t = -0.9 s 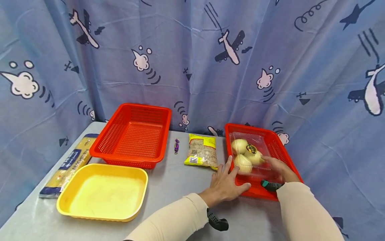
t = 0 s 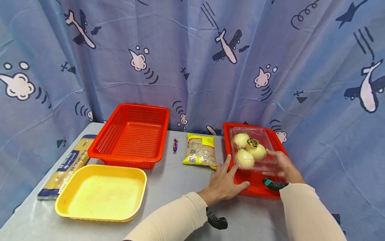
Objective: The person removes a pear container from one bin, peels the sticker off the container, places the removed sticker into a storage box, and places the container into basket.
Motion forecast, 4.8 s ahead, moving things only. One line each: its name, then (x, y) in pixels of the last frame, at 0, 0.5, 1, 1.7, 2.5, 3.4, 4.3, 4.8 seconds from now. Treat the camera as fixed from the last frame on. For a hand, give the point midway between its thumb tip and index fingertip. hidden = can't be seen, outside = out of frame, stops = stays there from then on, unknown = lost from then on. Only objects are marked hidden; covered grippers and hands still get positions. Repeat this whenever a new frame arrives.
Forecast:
clear plastic container of pears: (254, 150) (259, 149) (264, 148) (268, 145) (262, 141) (249, 136) (219, 142) (202, 151)
round black and yellow sticker: (253, 143) (259, 142) (264, 140) (269, 137) (264, 132) (249, 125) (221, 129) (204, 139)
right hand: (270, 151) (277, 150) (284, 149) (289, 147) (286, 143) (273, 137) (248, 147) (233, 158)

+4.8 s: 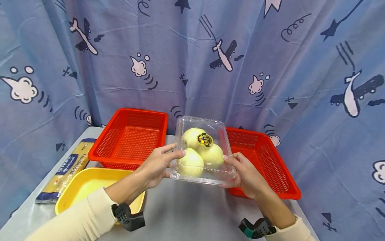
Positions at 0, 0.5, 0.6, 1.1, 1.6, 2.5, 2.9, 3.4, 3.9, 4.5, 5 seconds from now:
clear plastic container of pears: (203, 151) (194, 162) (192, 165) (189, 171) (188, 179) (186, 186) stops
round black and yellow sticker: (205, 140) (195, 152) (194, 155) (191, 162) (190, 170) (188, 177) stops
left hand: (189, 147) (180, 161) (179, 164) (177, 172) (176, 179) (175, 189) stops
right hand: (231, 159) (220, 171) (218, 173) (214, 181) (212, 186) (210, 193) (211, 191) (215, 175) (210, 165) (200, 160) (193, 164)

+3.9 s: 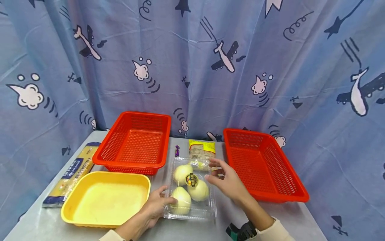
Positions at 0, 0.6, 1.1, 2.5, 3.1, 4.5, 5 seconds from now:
right hand: (213, 167) (203, 162) (196, 167) (195, 173) (196, 175) (205, 173) (207, 176)

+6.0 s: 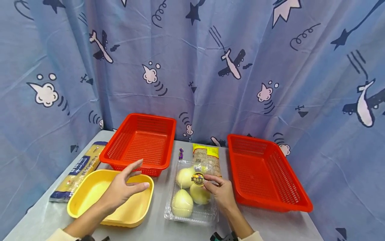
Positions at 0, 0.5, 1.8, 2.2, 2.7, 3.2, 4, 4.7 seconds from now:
round black and yellow sticker: (198, 179) (198, 178) (199, 179) (199, 178) (197, 172) (188, 163) (157, 154) (136, 156)
left hand: (153, 170) (126, 169) (99, 191) (98, 193) stops
right hand: (210, 179) (210, 179) (211, 179) (211, 177) (209, 171) (201, 163) (171, 154) (150, 157)

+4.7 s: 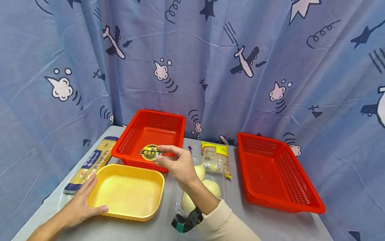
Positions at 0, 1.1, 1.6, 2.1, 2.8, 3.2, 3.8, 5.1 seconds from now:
round black and yellow sticker: (150, 153) (129, 169) (123, 175) (121, 181) (120, 189) stops
right hand: (164, 154) (141, 169) (135, 176) (133, 182) (132, 187) (132, 192) (136, 190) (148, 169)

